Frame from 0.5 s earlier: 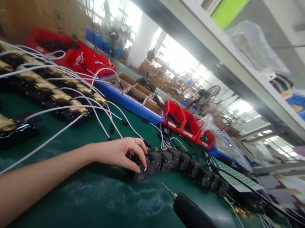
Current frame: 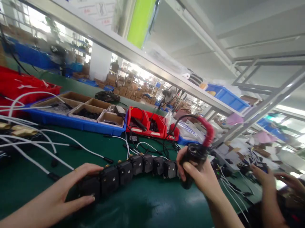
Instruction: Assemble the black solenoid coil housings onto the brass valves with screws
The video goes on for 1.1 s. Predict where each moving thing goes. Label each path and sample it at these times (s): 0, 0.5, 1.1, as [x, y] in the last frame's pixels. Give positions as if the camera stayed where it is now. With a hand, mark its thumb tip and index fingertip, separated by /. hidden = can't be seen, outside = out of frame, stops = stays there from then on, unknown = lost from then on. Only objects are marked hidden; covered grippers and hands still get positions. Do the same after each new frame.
black electric screwdriver: [192, 163] [151, 139] [150, 147]
batch of valves with black housings: [132, 169] [138, 166] [145, 167]
left hand: [94, 194]/[101, 172] [97, 186]/[103, 170] [119, 188]/[126, 164]
right hand: [180, 162]/[178, 163] [148, 140]/[149, 138] [146, 148]/[147, 150]

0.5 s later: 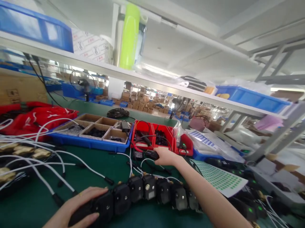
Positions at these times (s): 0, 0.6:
black electric screwdriver: [155, 156] [155, 165]
left hand: [92, 213]/[101, 193] [107, 221]/[121, 189]
right hand: [151, 157]/[153, 155] [149, 167]/[152, 168]

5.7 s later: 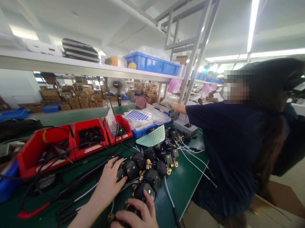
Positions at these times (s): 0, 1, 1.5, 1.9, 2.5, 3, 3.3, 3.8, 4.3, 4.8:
batch of valves with black housings: [139, 179] [82, 205] hidden hidden hidden hidden hidden hidden hidden hidden
left hand: [124, 176]/[125, 163] outside unknown
right hand: [116, 226]/[109, 225] [106, 199]/[96, 188] [83, 184]/[77, 182] outside unknown

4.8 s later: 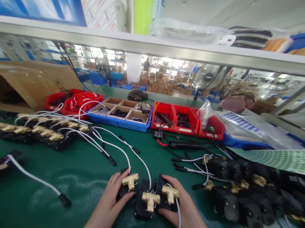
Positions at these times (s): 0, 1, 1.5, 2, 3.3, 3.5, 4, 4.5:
brass valve with black base and white cable: [129, 184] [154, 195] [154, 195] [154, 195] hidden hidden hidden hidden
brass valve with black base and white cable: [148, 202] [175, 198] [175, 198] [175, 198] hidden hidden hidden hidden
brass valve with black base and white cable: [168, 195] [191, 200] [191, 200] [191, 200] hidden hidden hidden hidden
brass valve with black base and white cable: [7, 165] [7, 165] [96, 176] [119, 191] hidden hidden hidden hidden
row of brass valves with white cables: [33, 135] [33, 135] [33, 135] [33, 135] [27, 138] [30, 138] [33, 145] [35, 159]
left hand: [126, 191]/[127, 172] [99, 189]/[102, 166] [81, 186]/[88, 169] [112, 203]/[115, 178] [10, 127]/[2, 127] [15, 128]/[6, 127] [18, 134]/[11, 131] [22, 144]/[15, 140]

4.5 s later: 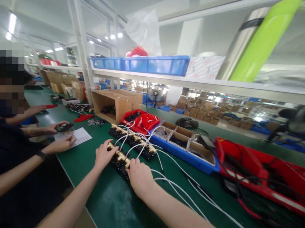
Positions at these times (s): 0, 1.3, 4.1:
row of brass valves with white cables: [120, 161] [158, 212] [176, 225]
left hand: [116, 146]/[112, 140] [146, 184]/[132, 171] unknown
right hand: [128, 170]/[131, 166] outside/[180, 224] outside

